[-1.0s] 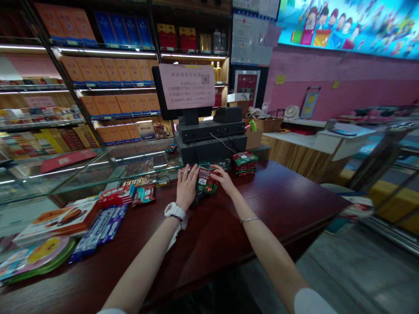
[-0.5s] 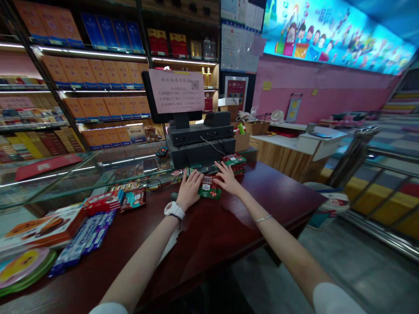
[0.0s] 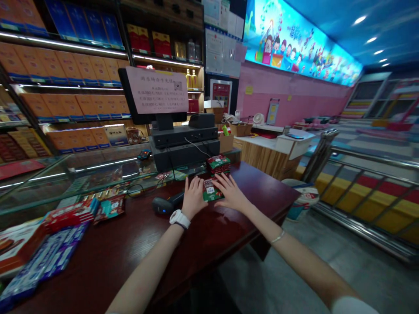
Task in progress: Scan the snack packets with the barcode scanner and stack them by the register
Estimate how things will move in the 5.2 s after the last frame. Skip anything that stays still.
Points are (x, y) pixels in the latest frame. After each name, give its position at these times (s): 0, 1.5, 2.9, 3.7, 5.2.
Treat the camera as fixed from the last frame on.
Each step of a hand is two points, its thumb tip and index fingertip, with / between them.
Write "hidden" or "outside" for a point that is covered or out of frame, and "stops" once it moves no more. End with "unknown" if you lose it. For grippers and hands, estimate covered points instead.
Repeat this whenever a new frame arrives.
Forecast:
green and red snack packet: (210, 190) (228, 184) stops
left hand: (206, 199)/(205, 181) (231, 193)/(225, 183) (231, 196)/(229, 189) (229, 197)/(226, 189) (117, 219)/(119, 207)
right hand: (216, 200)/(212, 181) (237, 191)/(229, 185) (232, 193)/(230, 186) (233, 192)/(231, 184) (128, 220)/(119, 207)

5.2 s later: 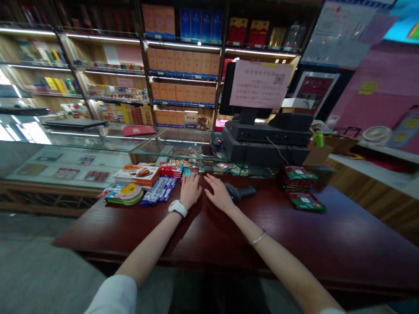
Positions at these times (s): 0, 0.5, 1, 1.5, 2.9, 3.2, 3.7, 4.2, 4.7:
teal and red snack packet: (189, 173) (189, 173) (189, 173) (192, 179) (210, 195) (213, 185) (225, 173) stops
left hand: (199, 185)/(201, 177) (189, 180)/(189, 176) (188, 184)/(185, 177) (188, 184)/(188, 183) (206, 205)/(207, 187) (210, 195)/(211, 178) (220, 182)/(221, 169) (217, 180)/(215, 162) (214, 182)/(219, 170)
right hand: (207, 190)/(203, 177) (196, 184)/(195, 172) (193, 187)/(195, 176) (193, 188)/(194, 181) (215, 205)/(213, 191) (219, 197)/(218, 183) (224, 184)/(229, 167) stops

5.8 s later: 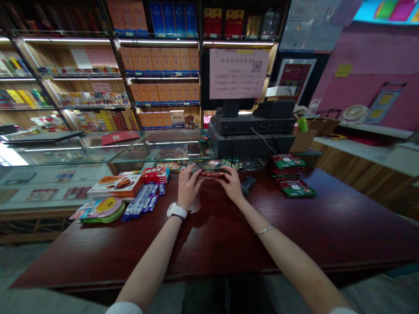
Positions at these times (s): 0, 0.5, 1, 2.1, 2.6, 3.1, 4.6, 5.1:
teal and red snack packet: (211, 174) (210, 176) (207, 178) stops
black barcode scanner: (247, 185) (247, 185) (247, 185) (247, 185) (241, 190) (240, 190) (235, 185) (237, 187)
left hand: (201, 180)/(202, 170) (201, 187)/(205, 170) (199, 186)/(202, 169) (204, 191)/(205, 180) stops
right hand: (217, 177)/(216, 176) (215, 177)/(214, 175) (212, 189)/(212, 167) (238, 180)/(233, 169) (250, 192)/(240, 182) (246, 191)/(238, 185) (236, 194)/(235, 188) (244, 191)/(233, 181)

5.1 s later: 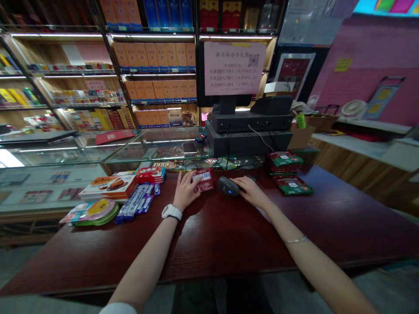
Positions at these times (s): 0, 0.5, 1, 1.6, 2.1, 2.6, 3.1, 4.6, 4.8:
teal and red snack packet: (203, 181) (203, 180) (205, 178) (205, 179) (205, 179) (210, 180) (201, 185) (246, 182) (269, 186)
left hand: (198, 191)/(202, 178) (198, 191)/(202, 178) (199, 189)/(202, 176) (203, 190)/(206, 176) (206, 190)/(206, 177) (204, 184)/(207, 179) unknown
right hand: (240, 190)/(229, 180) (239, 191)/(229, 182) (244, 187)/(230, 174) (215, 188)/(207, 175) (216, 186)/(208, 181) (216, 182)/(211, 177) (208, 197)/(205, 176) (250, 190)/(250, 173) (268, 195)/(271, 178)

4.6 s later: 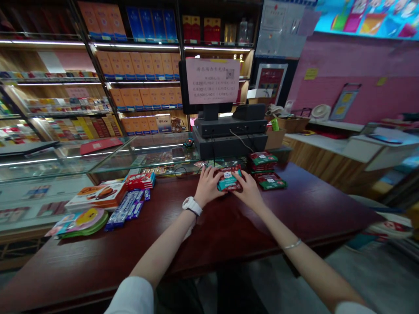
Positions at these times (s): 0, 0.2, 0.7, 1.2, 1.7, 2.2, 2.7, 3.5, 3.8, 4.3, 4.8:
green and red snack packet: (270, 181) (270, 181) (270, 181) (270, 181) (270, 181) (270, 181) (270, 181) (270, 181) (273, 185) (277, 183) (269, 159)
teal and red snack packet: (228, 181) (248, 182) (273, 184) (273, 181) (273, 179) (271, 178) (271, 178) (269, 179) (270, 180) (274, 178) (265, 154)
left hand: (226, 191)/(224, 176) (246, 193)/(243, 177) (274, 195)/(270, 180) (278, 189)/(271, 178) (275, 185)/(270, 176) (270, 184)/(266, 182) (269, 184)/(264, 180) (268, 188)/(262, 176) (268, 189)/(267, 179) (272, 188)/(273, 179) (264, 164)/(265, 155)
right hand: (233, 188)/(232, 173) (248, 191)/(250, 176) (275, 194)/(275, 180) (277, 190)/(275, 177) (278, 187)/(279, 176) (284, 183)/(280, 177) (284, 183)/(277, 178) (278, 186)/(277, 177) (279, 188)/(276, 178) (284, 188)/(281, 180) (275, 161)/(273, 154)

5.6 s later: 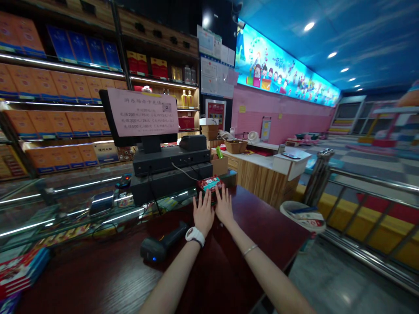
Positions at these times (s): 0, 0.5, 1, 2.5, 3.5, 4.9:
purple snack bar: hidden hidden hidden outside outside (101, 243)
left hand: (211, 208)/(213, 192) (205, 212)/(207, 193) (180, 230)/(184, 206) outside outside (92, 252)/(96, 243)
right hand: (218, 204)/(216, 186) (220, 206)/(214, 188) (196, 222)/(191, 201) outside outside (119, 245)/(113, 244)

